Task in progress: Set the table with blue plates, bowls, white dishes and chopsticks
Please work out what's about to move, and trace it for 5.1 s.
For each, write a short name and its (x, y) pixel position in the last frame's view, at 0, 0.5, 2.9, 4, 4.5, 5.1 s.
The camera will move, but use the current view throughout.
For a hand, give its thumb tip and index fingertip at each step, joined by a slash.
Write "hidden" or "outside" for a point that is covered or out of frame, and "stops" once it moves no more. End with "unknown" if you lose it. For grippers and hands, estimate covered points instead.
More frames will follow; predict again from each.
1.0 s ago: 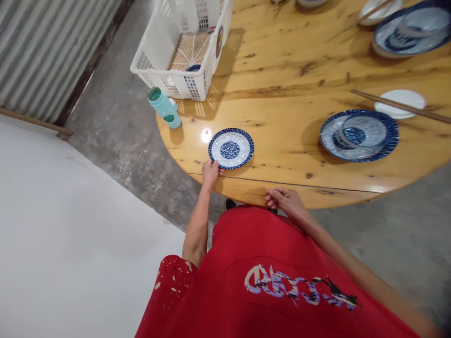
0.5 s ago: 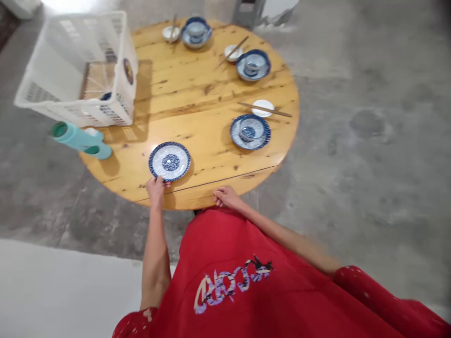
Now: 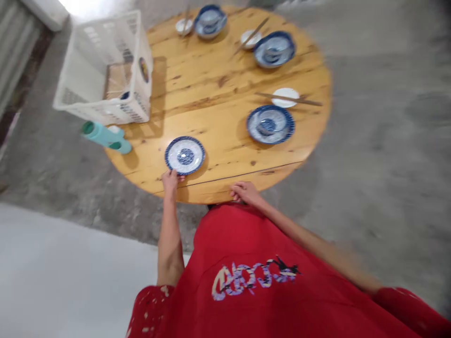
right hand: (233, 189)/(233, 193) (230, 192)/(229, 195) (219, 175)/(221, 181) (410, 131)/(388, 141) unknown

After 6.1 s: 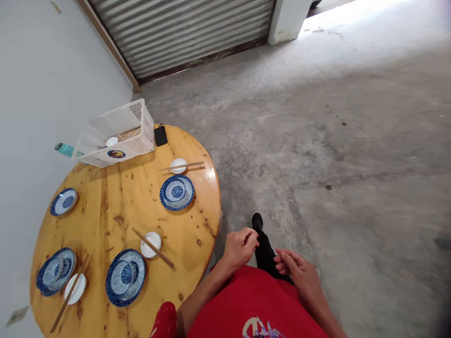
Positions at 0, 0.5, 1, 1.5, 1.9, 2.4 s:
left hand: (252, 234)/(258, 241) (255, 169)/(261, 172) (236, 113)/(239, 116) (208, 112)/(212, 112) (197, 108)/(200, 108) (163, 112)/(167, 111)
right hand: (278, 249)/(275, 250) (280, 156)/(277, 163) unknown

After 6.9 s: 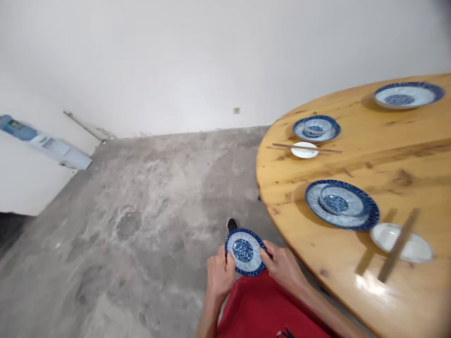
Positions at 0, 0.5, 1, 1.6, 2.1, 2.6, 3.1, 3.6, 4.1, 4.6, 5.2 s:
blue patterned bowl: (245, 252) (211, 176) (215, 135) (253, 106) (300, 83) (352, 73) (426, 73) (424, 86) (425, 85) (426, 85) (440, 72)
left hand: (228, 252)/(233, 256) (200, 174)/(203, 181) (209, 131)/(209, 138) (249, 100)/(245, 107) (298, 76)/(294, 84) (358, 67)/(355, 76) (437, 65)/(425, 74) (439, 77)/(436, 88) (439, 77)/(437, 87) (439, 77)/(437, 87) outside
right hand: (257, 246)/(255, 253) (221, 171)/(219, 176) (223, 134)/(223, 139) (261, 105)/(256, 111) (306, 82)/(298, 89) (352, 70)/(337, 77) (409, 80)/(404, 77) (406, 91)/(408, 85) (405, 90)/(407, 84) (404, 91)/(405, 86) (368, 77)/(357, 89)

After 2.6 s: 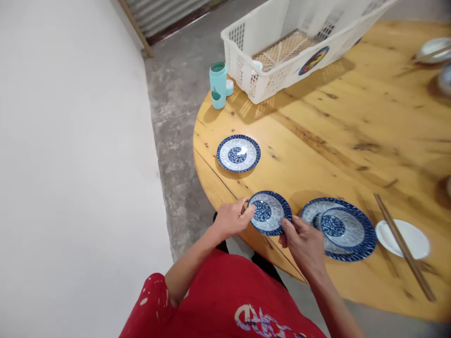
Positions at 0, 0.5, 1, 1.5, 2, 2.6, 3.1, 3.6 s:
blue patterned bowl: (268, 212) (243, 152) (244, 151) (243, 151) (243, 150) (242, 146) stops
left hand: (252, 207)/(252, 204) (232, 148)/(232, 152) (232, 145)/(236, 145) (232, 145)/(235, 145) (232, 146)/(235, 145) (228, 130)/(227, 131) unknown
right hand: (283, 217)/(286, 233) (256, 161)/(253, 164) (253, 160)/(252, 160) (252, 161)/(251, 161) (251, 161)/(250, 162) (266, 193)/(267, 197) (267, 233)/(263, 231) (328, 311)/(320, 301)

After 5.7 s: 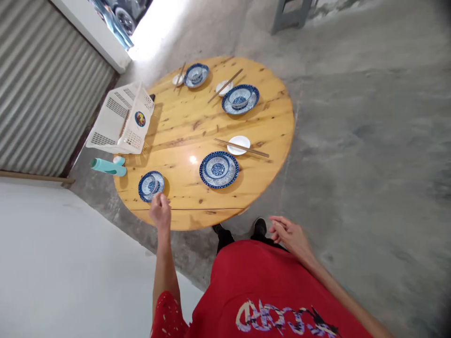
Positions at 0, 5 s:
left hand: (162, 197)/(162, 193) (122, 92)/(126, 94)
right hand: (271, 222)/(268, 220) (121, 79)/(127, 86)

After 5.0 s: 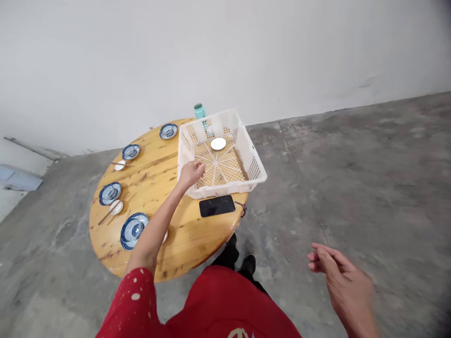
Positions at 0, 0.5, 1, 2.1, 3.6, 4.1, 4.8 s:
small white dish: (218, 144) (218, 144) hidden (184, 151) (182, 150) (183, 152) (179, 181)
pair of wooden chopsticks: (241, 164) (241, 164) (241, 164) (245, 168) (229, 130) (225, 144) hidden

